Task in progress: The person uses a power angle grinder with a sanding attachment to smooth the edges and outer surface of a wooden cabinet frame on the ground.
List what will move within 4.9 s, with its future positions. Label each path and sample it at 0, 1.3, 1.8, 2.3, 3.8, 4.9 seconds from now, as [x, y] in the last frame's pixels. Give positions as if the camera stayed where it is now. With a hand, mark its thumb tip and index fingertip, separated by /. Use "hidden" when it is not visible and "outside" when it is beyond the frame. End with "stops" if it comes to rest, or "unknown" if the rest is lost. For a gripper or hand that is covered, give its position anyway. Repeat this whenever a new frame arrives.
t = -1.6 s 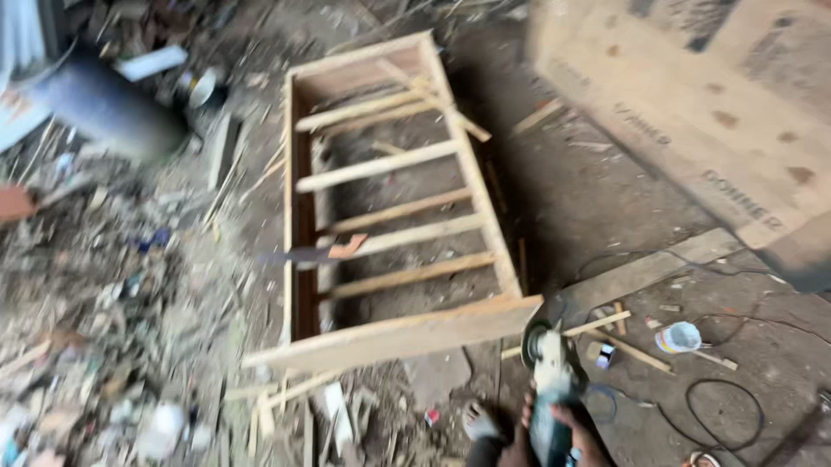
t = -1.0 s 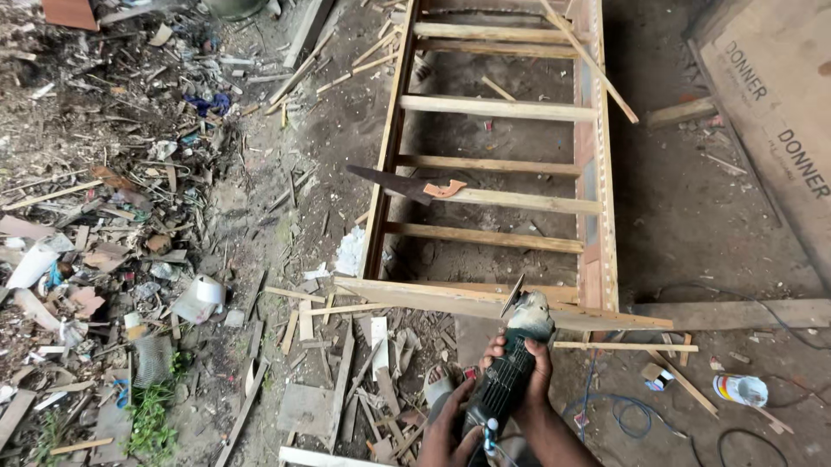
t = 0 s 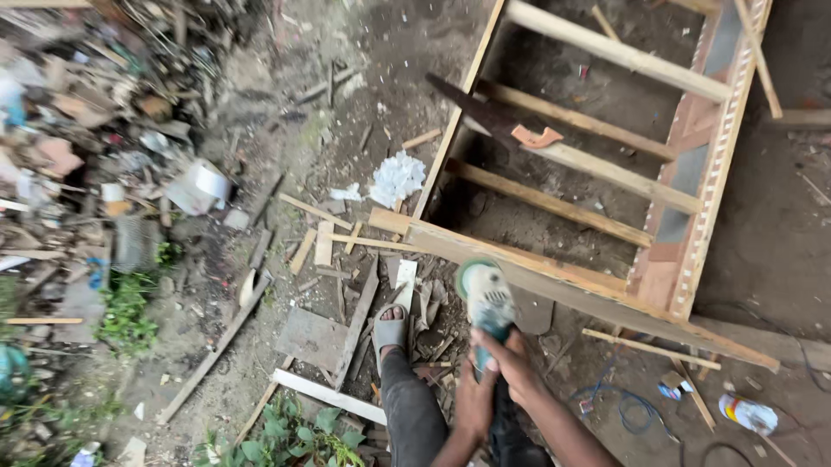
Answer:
teal and silver angle grinder: [492, 324] [453, 281] [422, 261] [438, 274] [431, 280] [452, 292]
left hand: [492, 358]/[479, 354] [434, 300]/[438, 308] [415, 289]/[429, 291] [421, 300]/[432, 307] [421, 310]/[441, 322] [440, 318]/[451, 323]
right hand: [475, 332]/[475, 335] [444, 267]/[451, 282] [410, 257]/[416, 264] [424, 264]/[428, 270] [426, 262]/[441, 273] [444, 280]/[461, 286]

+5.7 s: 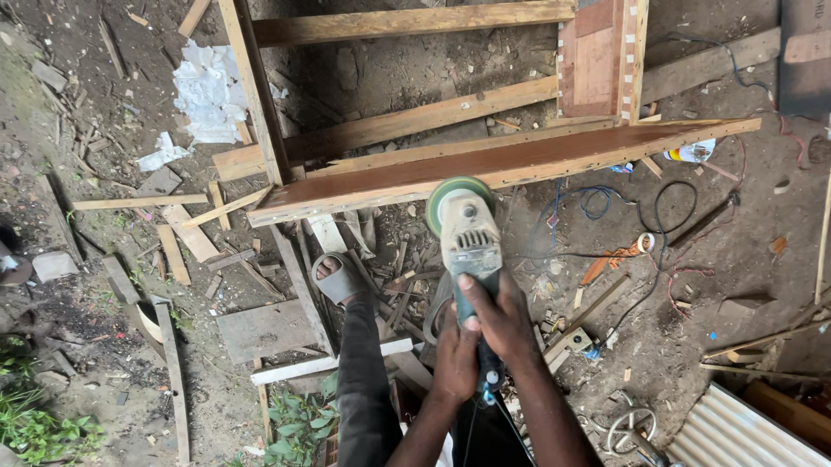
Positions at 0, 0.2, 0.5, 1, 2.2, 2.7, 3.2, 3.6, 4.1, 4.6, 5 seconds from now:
teal and silver angle grinder: [475, 272] [516, 264] [538, 257] [447, 256] [390, 269] [489, 255] [613, 243] [515, 259] [537, 255] [589, 246] [494, 263]
left hand: [471, 317]/[474, 298] [509, 302]/[502, 290] [536, 301]/[516, 286] [450, 303]/[459, 284] [391, 316]/[414, 297] [491, 301]/[512, 306] [614, 279]/[582, 278] [531, 309]/[534, 291] [554, 297]/[552, 280] [584, 293]/[579, 285] [505, 303]/[530, 294]
right hand: [464, 277]/[468, 262] [510, 265]/[508, 254] [533, 256]/[525, 250] [431, 264]/[439, 249] [373, 280]/[394, 266] [483, 266]/[494, 247] [619, 238]/[601, 229] [527, 273]/[514, 253] [554, 261]/[536, 250] [588, 249]/[564, 240] [493, 273]/[497, 255]

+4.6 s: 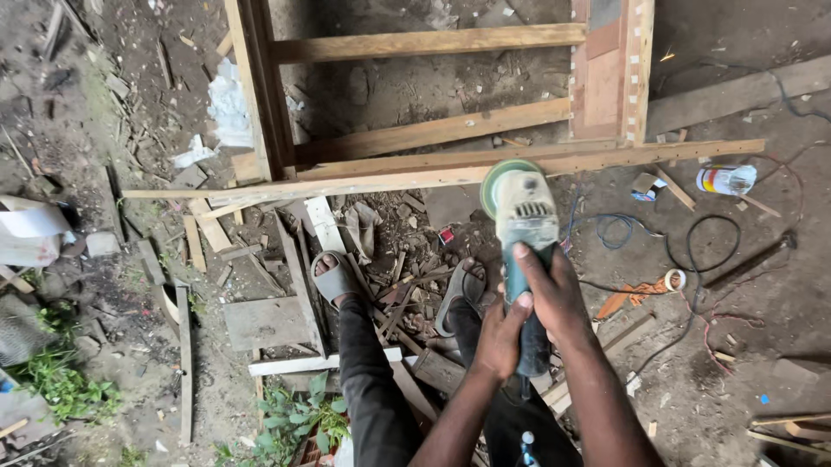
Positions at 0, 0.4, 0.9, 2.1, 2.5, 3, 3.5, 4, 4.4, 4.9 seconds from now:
teal and silver angle grinder: [528, 253] [430, 261] [465, 251] [547, 244] [527, 244] [542, 243] [520, 248] [598, 239] [560, 244] [568, 236]
left hand: [519, 301]/[527, 296] [441, 303]/[474, 300] [471, 295]/[497, 298] [543, 290]/[554, 284] [531, 293]/[540, 292] [545, 289]/[556, 286] [525, 296]/[538, 293] [595, 282]/[582, 280] [564, 289]/[570, 287] [556, 283]/[578, 283]
right hand: [513, 251]/[504, 245] [410, 264]/[433, 253] [452, 254]/[463, 237] [547, 240]/[538, 224] [532, 246]/[530, 230] [537, 243]/[537, 228] [521, 249]/[518, 234] [603, 232]/[578, 229] [568, 245]/[548, 234] [589, 237]/[571, 224]

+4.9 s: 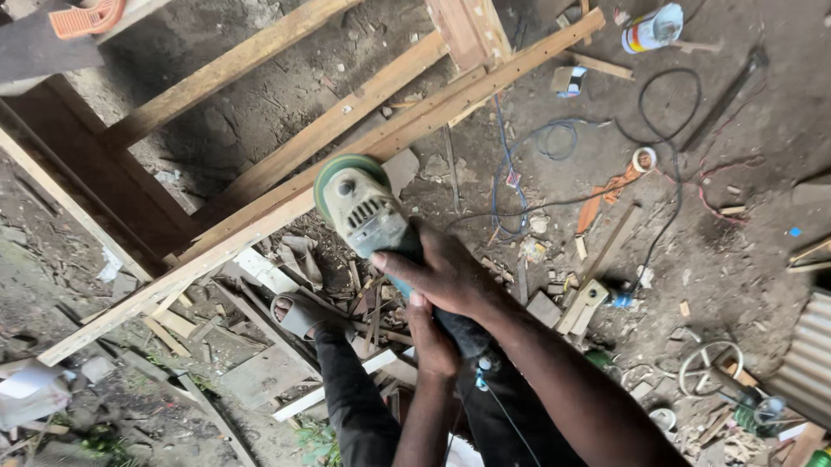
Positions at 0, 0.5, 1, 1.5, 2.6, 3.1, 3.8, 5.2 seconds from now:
teal and silver angle grinder: [393, 249] [457, 208] [542, 148] [451, 230] [514, 184] [454, 210] [547, 149] [617, 99]
left hand: [410, 298]/[444, 280] [467, 252]/[493, 244] [553, 186]/[544, 195] [470, 277]/[480, 260] [517, 230]/[529, 230] [468, 255]/[500, 240] [553, 191]/[577, 191] [626, 137]/[643, 148]
right hand: [382, 263]/[390, 236] [447, 211]/[447, 196] [546, 137]/[528, 146] [451, 231]/[441, 222] [505, 174]/[495, 181] [447, 215]/[454, 193] [547, 141]/[542, 137] [613, 96]/[614, 100]

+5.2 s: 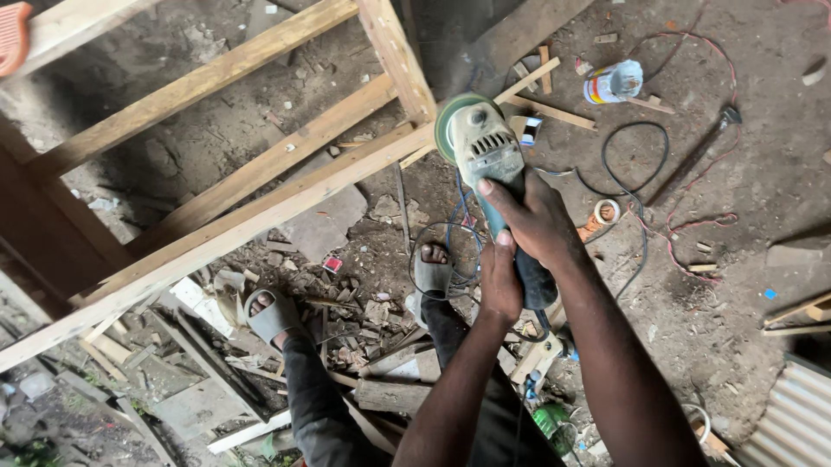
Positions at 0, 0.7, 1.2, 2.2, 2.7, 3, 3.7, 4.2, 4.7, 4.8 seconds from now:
teal and silver angle grinder: [500, 185] [300, 301] [432, 218] [570, 197] [546, 158] [517, 160] [509, 169] [502, 161] [492, 155] [486, 157]
left hand: [503, 229]/[534, 236] [321, 347]/[372, 338] [438, 263]/[472, 263] [442, 148]/[425, 116] [427, 141]/[412, 120] [418, 144]/[406, 130] [416, 150]/[406, 136] [420, 146]/[413, 130] stops
right hand: [485, 187]/[504, 182] [269, 317]/[303, 281] [415, 218]/[439, 202] [561, 186]/[546, 178] [542, 154]/[519, 149] [510, 146]/[493, 152] [503, 164]/[489, 161] [492, 148]/[482, 152] [484, 150]/[474, 153] [474, 144]/[465, 151]

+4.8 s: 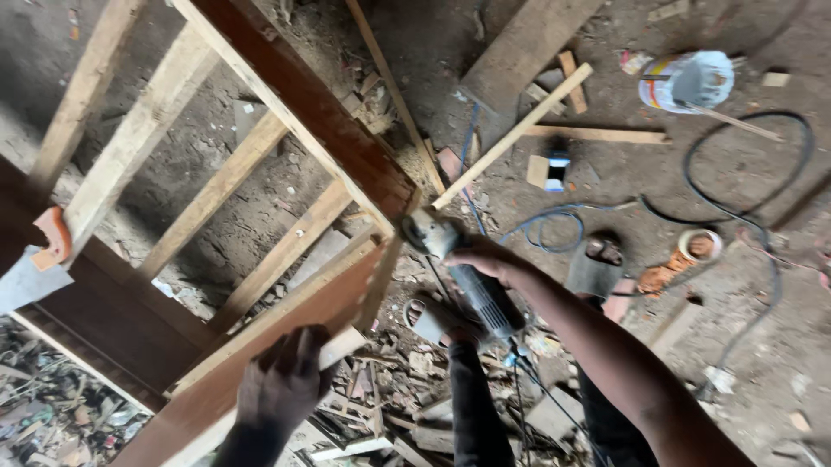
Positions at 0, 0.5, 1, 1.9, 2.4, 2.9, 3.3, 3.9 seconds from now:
teal and silver angle grinder: [465, 269] [471, 217] [463, 211] [481, 333] [494, 379] [467, 318] [403, 413] [341, 377]
left hand: [333, 352]/[322, 339] [326, 361]/[317, 339] [325, 355]/[311, 343] [323, 344]/[313, 317] [322, 347]/[321, 307] [338, 352]/[316, 314] [295, 328]/[297, 333] [295, 301]/[302, 302]
right hand: [442, 263]/[444, 259] [453, 196]/[452, 207] [443, 197]/[446, 206] [455, 320]/[456, 321] [474, 385]/[468, 357] [447, 304]/[451, 301] [394, 414]/[392, 382] [341, 367]/[340, 349]

